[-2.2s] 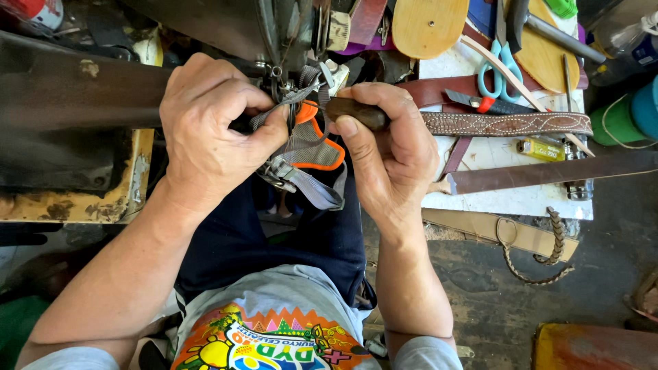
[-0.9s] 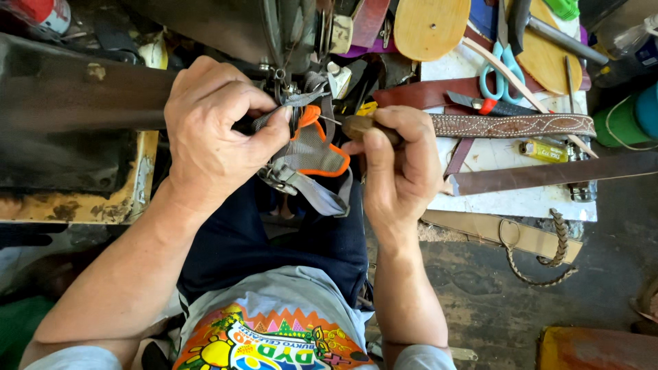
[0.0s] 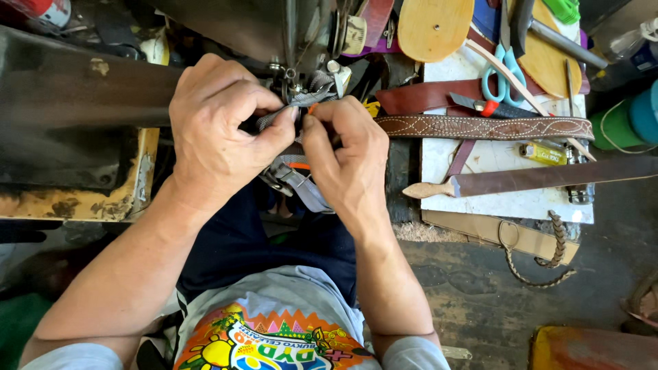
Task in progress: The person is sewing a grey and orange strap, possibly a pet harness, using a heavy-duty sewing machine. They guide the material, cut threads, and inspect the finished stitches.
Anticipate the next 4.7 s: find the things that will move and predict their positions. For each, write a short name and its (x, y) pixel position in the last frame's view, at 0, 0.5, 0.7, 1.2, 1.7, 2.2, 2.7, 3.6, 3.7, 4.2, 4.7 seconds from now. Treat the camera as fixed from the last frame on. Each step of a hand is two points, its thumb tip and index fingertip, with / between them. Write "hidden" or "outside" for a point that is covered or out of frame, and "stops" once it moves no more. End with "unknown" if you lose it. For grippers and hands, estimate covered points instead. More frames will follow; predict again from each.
grey and orange pet harness: (296, 159) (321, 147) (331, 142) (326, 140) (316, 146) (322, 147) (323, 148) (320, 132) stops
light blue handled scissors: (504, 60) (504, 60) (504, 60) (504, 60) (516, 59) (643, 112) (455, 177) (437, 141) (435, 140) (443, 140) (438, 137)
thin pale leather strip: (515, 82) (515, 82) (515, 82) (521, 89) (492, 81) stops
left hand: (290, 102)/(270, 114) (298, 97)/(275, 110) (291, 98)/(275, 109) (301, 100)/(276, 107) (282, 137)/(275, 142) (277, 114)/(300, 119) (323, 116)/(298, 118) (305, 103)/(308, 118) stops
right hand: (313, 121)/(313, 131) (368, 124)/(366, 126) (489, 105)/(485, 119) (540, 87)/(523, 88) (530, 67)/(529, 42) (657, 107)/(596, 149) (501, 217)/(465, 161) (489, 174)/(453, 129) (485, 173)/(448, 129) (492, 170)/(452, 127) (488, 164)/(449, 128)

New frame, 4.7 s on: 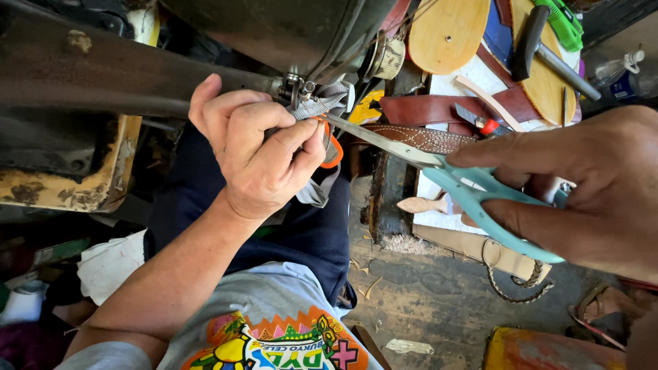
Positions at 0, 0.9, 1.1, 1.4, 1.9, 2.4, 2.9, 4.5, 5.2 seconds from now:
grey and orange pet harness: (325, 146) (324, 146) (325, 146) (327, 147) (303, 141) (290, 171) (300, 193) (264, 172) (241, 158)
light blue handled scissors: (447, 172) (445, 172) (436, 168) (451, 174) (506, 108) (505, 115) stops
left hand: (307, 112)/(312, 132) (299, 113)/(309, 135) (306, 112)/(309, 135) (311, 115)/(312, 139) (354, 240)/(358, 242) (245, 103)/(243, 125) (285, 124)/(259, 131) (272, 52)/(253, 75) unknown
right hand: (491, 200)/(455, 158) (492, 207)/(454, 156) (486, 198)/(449, 147) (500, 207)/(461, 166) (515, 127)/(516, 120) (300, 121)/(339, 100) (323, 110)/(322, 87) (295, 135)/(303, 125) (271, 132)/(298, 121)

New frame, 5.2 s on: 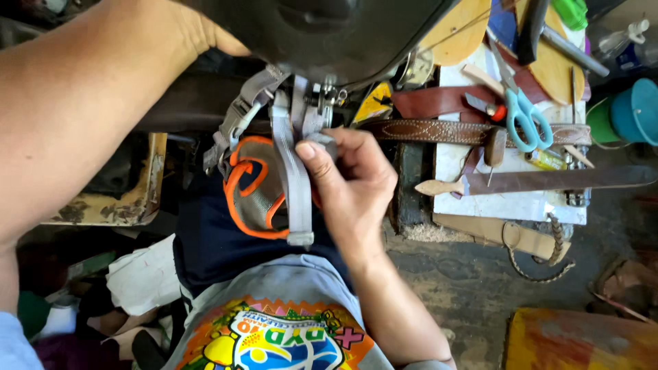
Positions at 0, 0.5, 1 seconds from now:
grey and orange pet harness: (271, 173) (274, 179) (276, 190)
right hand: (299, 147)/(322, 134) (295, 151)/(319, 143) (305, 149)/(322, 152)

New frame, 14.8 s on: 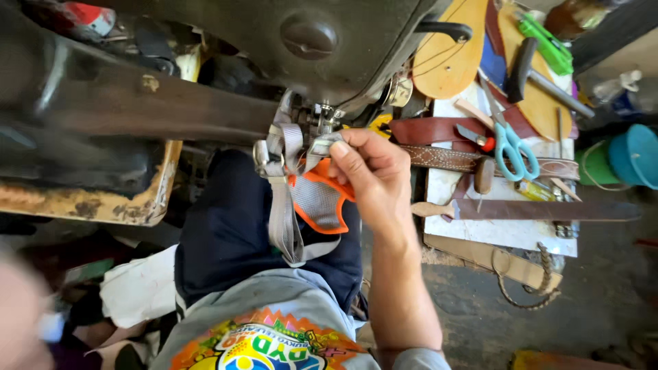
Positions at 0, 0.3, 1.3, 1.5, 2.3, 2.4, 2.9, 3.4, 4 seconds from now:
grey and orange pet harness: (308, 187) (313, 181) (318, 175) (316, 155) (293, 160) (291, 161) (301, 165) (298, 164) (319, 146)
left hand: (136, 158)/(104, 172) (286, 107)/(295, 95) (286, 151)/(280, 163) (295, 176)/(304, 174) (302, 210)/(310, 212) (298, 212)/(307, 217) (296, 215)/(304, 219) (294, 204)/(304, 207) (294, 177)/(300, 151)
right hand: (331, 148)/(328, 148) (337, 140)/(335, 142) (339, 138)/(344, 123) (350, 130)/(349, 124) (343, 165)/(336, 133) (333, 149)/(331, 130) (344, 123)/(356, 143) (346, 119)/(349, 130) (288, 197)/(306, 164)

